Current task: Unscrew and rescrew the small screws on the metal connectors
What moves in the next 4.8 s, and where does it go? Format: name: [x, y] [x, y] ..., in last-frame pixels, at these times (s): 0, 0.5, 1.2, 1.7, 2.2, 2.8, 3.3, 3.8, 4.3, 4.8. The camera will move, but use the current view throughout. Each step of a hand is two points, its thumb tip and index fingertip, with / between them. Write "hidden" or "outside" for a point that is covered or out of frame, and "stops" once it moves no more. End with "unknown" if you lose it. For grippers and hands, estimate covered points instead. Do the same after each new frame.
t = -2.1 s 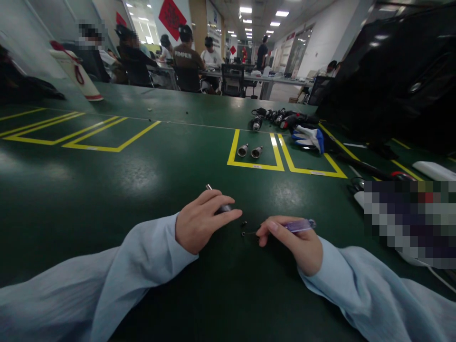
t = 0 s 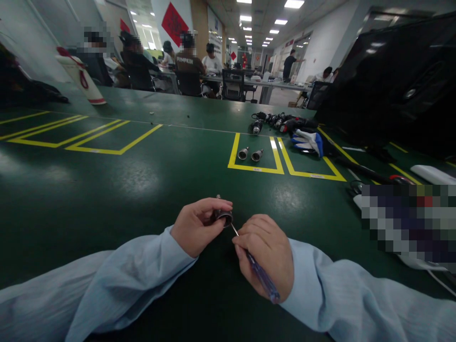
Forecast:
purple-handled screwdriver: [255, 265] [254, 268] [306, 228] [295, 221] [264, 248] [260, 254] [261, 257] [258, 260] [287, 251] [288, 222]
small black screw: hidden hidden [261, 242] [249, 228] hidden hidden hidden hidden hidden hidden
left hand: [228, 222]/[233, 212] [228, 220]/[233, 212] [227, 220]/[231, 212] [229, 219]/[234, 205] [232, 219]/[234, 202] [228, 214]/[232, 206] [229, 214]/[233, 206] [228, 215]/[232, 206] [227, 214]/[230, 204] [226, 214]/[228, 198]
right hand: [239, 247]/[234, 250] [237, 250]/[232, 253] [284, 219]/[283, 241] [278, 213]/[273, 230] [246, 241]/[239, 241] [241, 243]/[235, 243] [241, 246]/[235, 244] [239, 245]/[232, 243] [260, 237]/[258, 251] [269, 212]/[269, 232]

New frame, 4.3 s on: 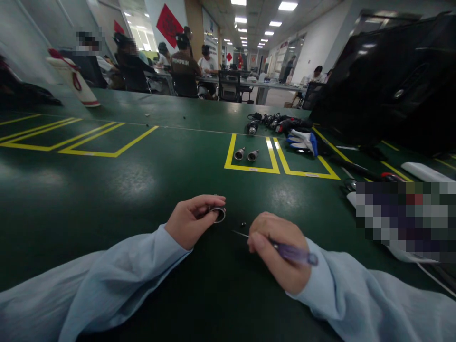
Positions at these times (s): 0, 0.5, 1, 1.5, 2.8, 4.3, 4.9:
purple-handled screwdriver: [279, 248] [281, 220] [275, 221] [277, 203] [240, 264] [263, 266] [268, 287]
metal connector: [217, 214] [217, 209] [221, 211] [221, 206] [214, 212] [128, 151] [126, 146]
left hand: [221, 214]/[224, 205] [221, 214]/[223, 198] [223, 218]/[226, 202] [222, 214]/[221, 197] [215, 212]/[225, 204] [141, 144]/[120, 124] [206, 186]/[209, 169]
right hand: [253, 235]/[252, 249] [263, 212]/[263, 230] [256, 212]/[260, 231] [260, 194]/[259, 214] [222, 247]/[222, 252] [245, 256]/[245, 260] [246, 277]/[243, 279]

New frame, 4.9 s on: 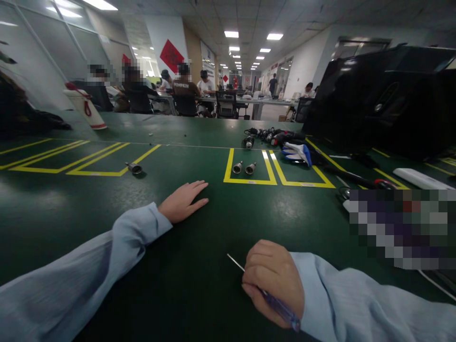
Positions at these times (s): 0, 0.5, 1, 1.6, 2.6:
purple-handled screwdriver: [268, 297] [265, 296] [287, 303] [266, 309] [249, 306]
metal connector: [238, 167] [237, 166] [228, 213] [230, 209] [223, 209]
left hand: [208, 200]/[210, 184] [241, 173]/[240, 164] [232, 220]/[231, 208] [236, 222]/[225, 207] [227, 206]/[228, 202]
right hand: [247, 288]/[244, 291] [246, 290]/[243, 291] [266, 294]/[259, 296] [240, 318]/[235, 311] [234, 314]/[231, 307]

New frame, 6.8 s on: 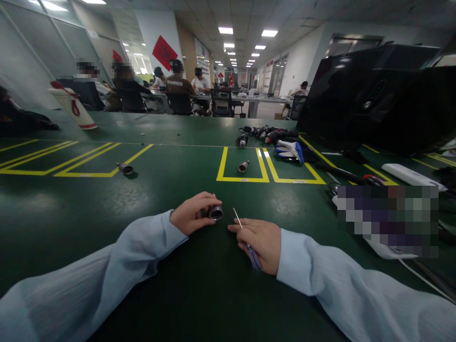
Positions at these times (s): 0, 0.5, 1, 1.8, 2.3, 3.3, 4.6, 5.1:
purple-handled screwdriver: [248, 243] [246, 239] [255, 233] [262, 229] [248, 236] [242, 239] [244, 252] [255, 254]
metal connector: [216, 212] [219, 200] [220, 203] [219, 208] [223, 208] [221, 208] [225, 153] [229, 152]
small black screw: hidden hidden hidden [232, 235] [227, 212] hidden hidden hidden
left hand: [213, 221]/[222, 205] [222, 211]/[223, 193] [221, 213]/[224, 194] [223, 218]/[227, 199] [226, 216]/[230, 198] [224, 211]/[225, 200] [228, 157]/[225, 144] [246, 162]/[243, 153]
right hand: [242, 248]/[238, 247] [240, 241]/[237, 242] [247, 234]/[241, 231] [250, 226]/[245, 235] [239, 232]/[228, 226] [233, 233]/[224, 229] [229, 248]/[219, 241] [240, 249]/[229, 242]

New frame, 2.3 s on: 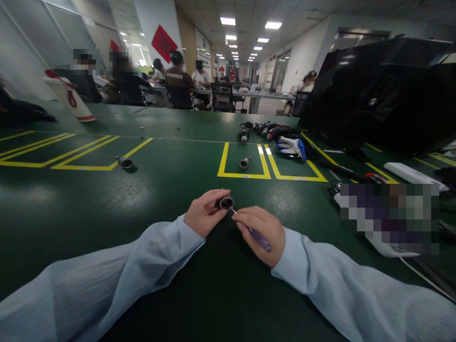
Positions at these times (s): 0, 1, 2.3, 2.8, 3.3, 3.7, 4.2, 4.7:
purple-handled screwdriver: [252, 232] [245, 235] [247, 248] [259, 250] [275, 245] [263, 227] [272, 202] [267, 203]
metal connector: [226, 203] [224, 204] [226, 148] [231, 147] stops
metal connector: [244, 163] [244, 163] [244, 163] [245, 171] [246, 181] [239, 184] [220, 184] [220, 189]
left hand: [228, 212]/[232, 193] [226, 207]/[227, 196] [230, 152]/[227, 139] [248, 158]/[245, 148] [251, 189]/[250, 179] [248, 193]/[241, 183] [221, 190]/[221, 178] [219, 197]/[221, 180]
right hand: [242, 228]/[230, 222] [236, 229]/[227, 225] [232, 244]/[222, 237] [243, 245]/[232, 238] [261, 235]/[249, 227] [255, 221]/[248, 221] [260, 196]/[252, 201] [255, 197]/[252, 206]

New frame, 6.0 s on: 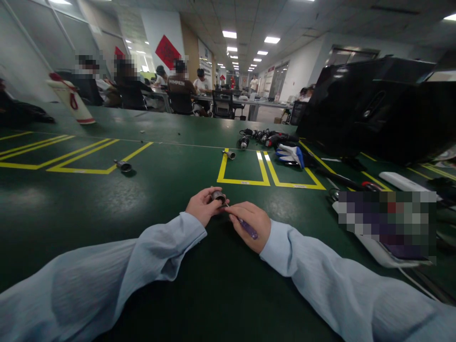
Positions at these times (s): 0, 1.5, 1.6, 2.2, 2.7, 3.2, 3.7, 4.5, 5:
purple-handled screwdriver: [242, 222] [243, 223] [243, 224] [242, 224] [253, 218] [247, 220] [242, 222] [258, 210] [248, 222]
right hand: [232, 219]/[221, 212] [234, 219]/[222, 215] [234, 220]/[223, 215] [234, 220]/[222, 216] [241, 213]/[232, 216] [236, 217]/[225, 215] [235, 219]/[224, 218] [243, 207]/[242, 221] [237, 216]/[230, 219]

